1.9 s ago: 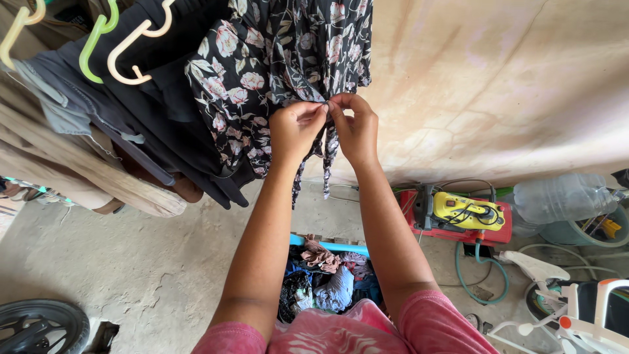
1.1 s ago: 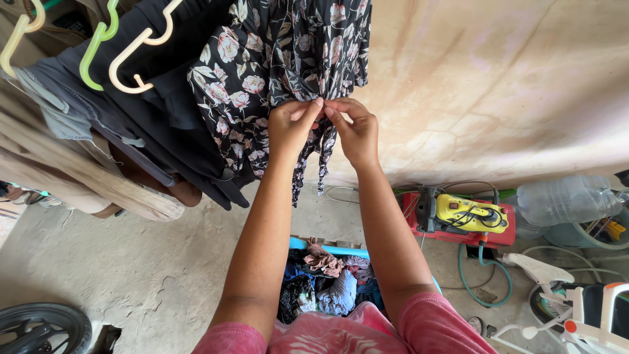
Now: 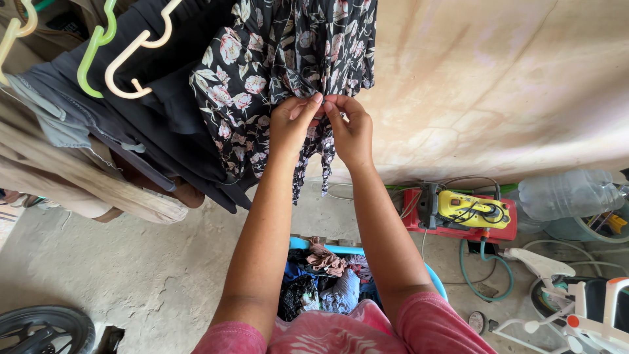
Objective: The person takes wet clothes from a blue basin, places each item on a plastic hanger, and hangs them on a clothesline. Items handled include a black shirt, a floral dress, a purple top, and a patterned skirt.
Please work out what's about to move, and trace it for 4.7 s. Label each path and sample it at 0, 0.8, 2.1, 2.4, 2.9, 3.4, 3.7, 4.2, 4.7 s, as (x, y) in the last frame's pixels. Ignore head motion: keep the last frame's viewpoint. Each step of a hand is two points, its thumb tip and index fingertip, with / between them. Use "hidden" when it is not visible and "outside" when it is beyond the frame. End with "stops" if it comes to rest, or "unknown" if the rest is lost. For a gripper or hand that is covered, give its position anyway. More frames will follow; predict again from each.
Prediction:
black floral dress: (283, 71) (284, 71) (277, 74) (275, 74) (275, 75) (280, 75) (280, 75) (297, 86) (291, 82)
left hand: (316, 97)/(319, 101) (314, 98)/(318, 104) (315, 115)/(318, 110) (317, 114)/(320, 109) (313, 107)/(319, 108) (321, 98)/(317, 108) (322, 105)/(321, 105) (257, 75)/(226, 62) (234, 78)/(230, 72)
right hand: (328, 104)/(326, 99) (321, 113)/(326, 103) (324, 107)/(324, 104) (325, 109)/(323, 98) (326, 108)/(324, 101) (329, 102)/(328, 99) (330, 104)/(327, 104) (346, 31)/(351, 29) outside

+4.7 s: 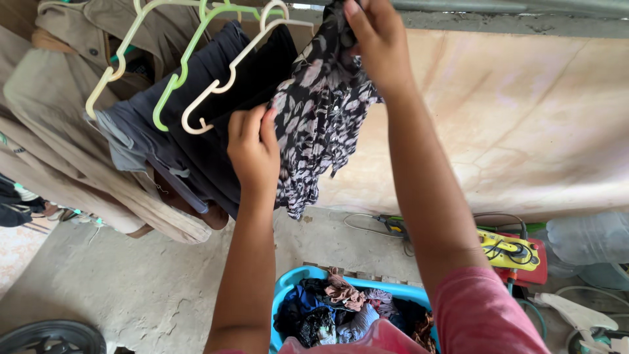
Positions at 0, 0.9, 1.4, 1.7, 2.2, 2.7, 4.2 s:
black floral dress: (319, 113) (308, 121) (338, 111) (333, 112) (325, 112) (332, 100) (306, 145)
black plastic hanger: hidden (335, 9) (334, 9) outside outside outside hidden
left hand: (271, 109)/(268, 104) (255, 161)/(227, 149) (338, 36)/(315, 10) outside outside (324, 5)/outside (256, 215)/(254, 202)
right hand: (352, 7)/(349, 14) (380, 16)/(386, 7) (406, 29)/(395, 40) (387, 27)/(408, 24) (358, 10)/(366, 2) (399, 48)/(422, 14) (357, 194)/(352, 204)

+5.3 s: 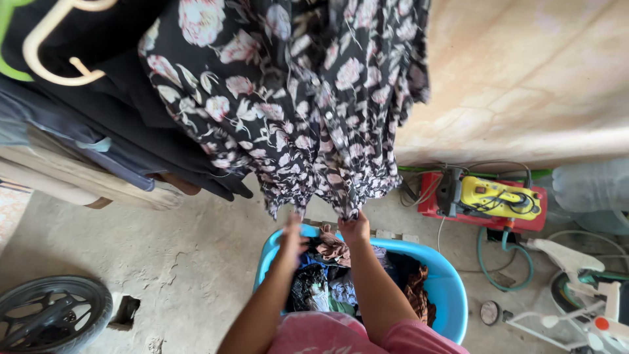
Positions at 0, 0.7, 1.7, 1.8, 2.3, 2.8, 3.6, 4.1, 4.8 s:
black floral dress: (300, 98) (301, 111) (327, 105) (335, 105) (290, 116) (286, 93) (278, 91) (287, 101) (305, 113)
left hand: (295, 212)/(290, 219) (280, 234)/(284, 230) (301, 247)/(267, 208) (305, 225)/(274, 195) (256, 227)/(252, 225) (225, 217)/(222, 225) (333, 204)/(325, 207) (301, 216)/(302, 220) (302, 242)/(299, 241)
right hand: (359, 203)/(351, 199) (388, 214)/(384, 214) (306, 205)/(306, 199) (306, 203)/(309, 200) (337, 223)/(339, 219) (355, 146)/(384, 131) (366, 189)/(370, 183) (373, 208)/(371, 204) (395, 219)/(390, 216)

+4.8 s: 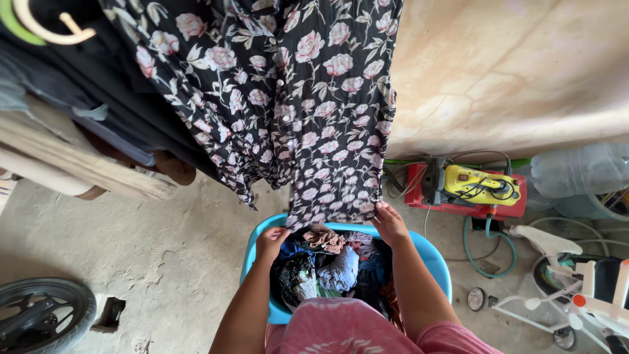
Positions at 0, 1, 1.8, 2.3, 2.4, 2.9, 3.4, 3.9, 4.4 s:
black floral dress: (285, 98) (361, 306) stops
purple top: hidden hidden hidden hidden hidden (375, 263) (369, 266) (383, 293) (423, 350)
left hand: (289, 228)/(286, 229) (334, 281)/(333, 255) (414, 299)/(416, 270) (344, 318)/(332, 295) (330, 326)/(317, 301) (294, 353)/(282, 331) (328, 323)/(320, 303) (368, 317)/(360, 292) (404, 310)/(399, 299)
right hand: (378, 203)/(374, 200) (407, 284)/(428, 268) (470, 313)/(497, 290) (377, 292)/(381, 269) (363, 290)/(367, 266) (349, 264)/(355, 241) (372, 273)/(374, 262) (402, 282)/(407, 269) (461, 315)/(459, 291)

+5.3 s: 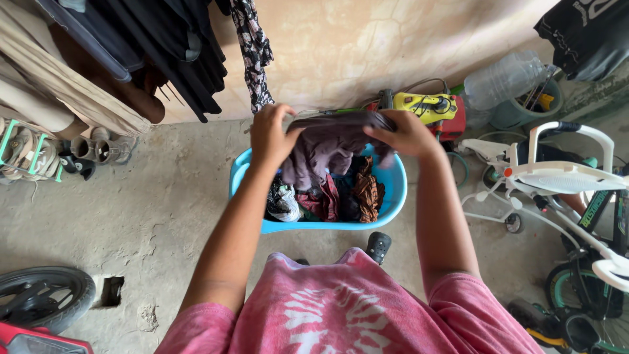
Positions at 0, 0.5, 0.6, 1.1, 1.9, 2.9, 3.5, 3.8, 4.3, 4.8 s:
purple top: (329, 146) (345, 165) (348, 160) (345, 156) (309, 170) (329, 164) (321, 153) (331, 141) (346, 126) (339, 104)
left hand: (305, 126)/(293, 117) (325, 152)/(322, 151) (318, 148)/(315, 147) (308, 127)/(309, 136) (265, 103)/(268, 105) (316, 153)/(305, 149) (303, 94)/(296, 99) (281, 116)/(289, 107) (312, 159)/(309, 100) (300, 120)/(285, 50)
right hand: (368, 132)/(372, 121) (373, 109)/(365, 104) (385, 109)/(379, 110) (393, 121)/(392, 126) (339, 153)/(334, 151) (358, 114)/(359, 112) (345, 133)/(344, 135) (371, 97)/(376, 86) (383, 118)/(377, 89) (379, 101)/(363, 72)

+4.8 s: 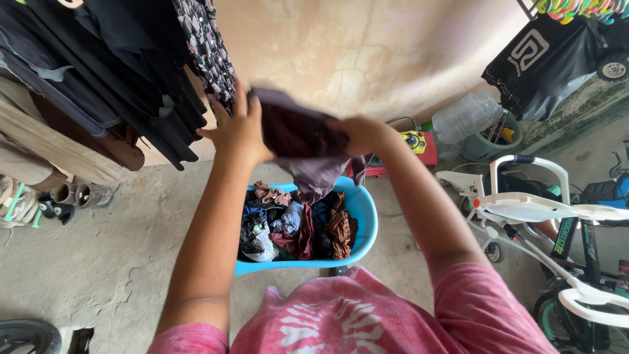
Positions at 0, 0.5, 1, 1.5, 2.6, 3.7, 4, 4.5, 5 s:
purple top: (307, 143) (323, 160) (342, 177) (347, 156) (277, 149) (289, 135) (280, 130) (268, 157) (294, 178)
gray-green plastic hanger: hidden hidden hidden hidden (336, 113) (313, 103) (317, 111) (308, 98) (284, 125)
left hand: (271, 159)/(254, 96) (280, 158)/(281, 116) (337, 133)/(334, 115) (339, 112)/(343, 102) (247, 73)/(256, 66) (288, 86)/(283, 66) (294, 87)/(269, 75) (275, 83)/(250, 80) (260, 128)/(244, 133)
right hand: (345, 138)/(329, 112) (364, 148)/(353, 123) (416, 125)/(423, 112) (539, 2)/outside (391, 158)/(390, 141) (339, 149)/(338, 137) (369, 150)/(339, 148) (310, 179)/(301, 161) (315, 134)/(327, 127)

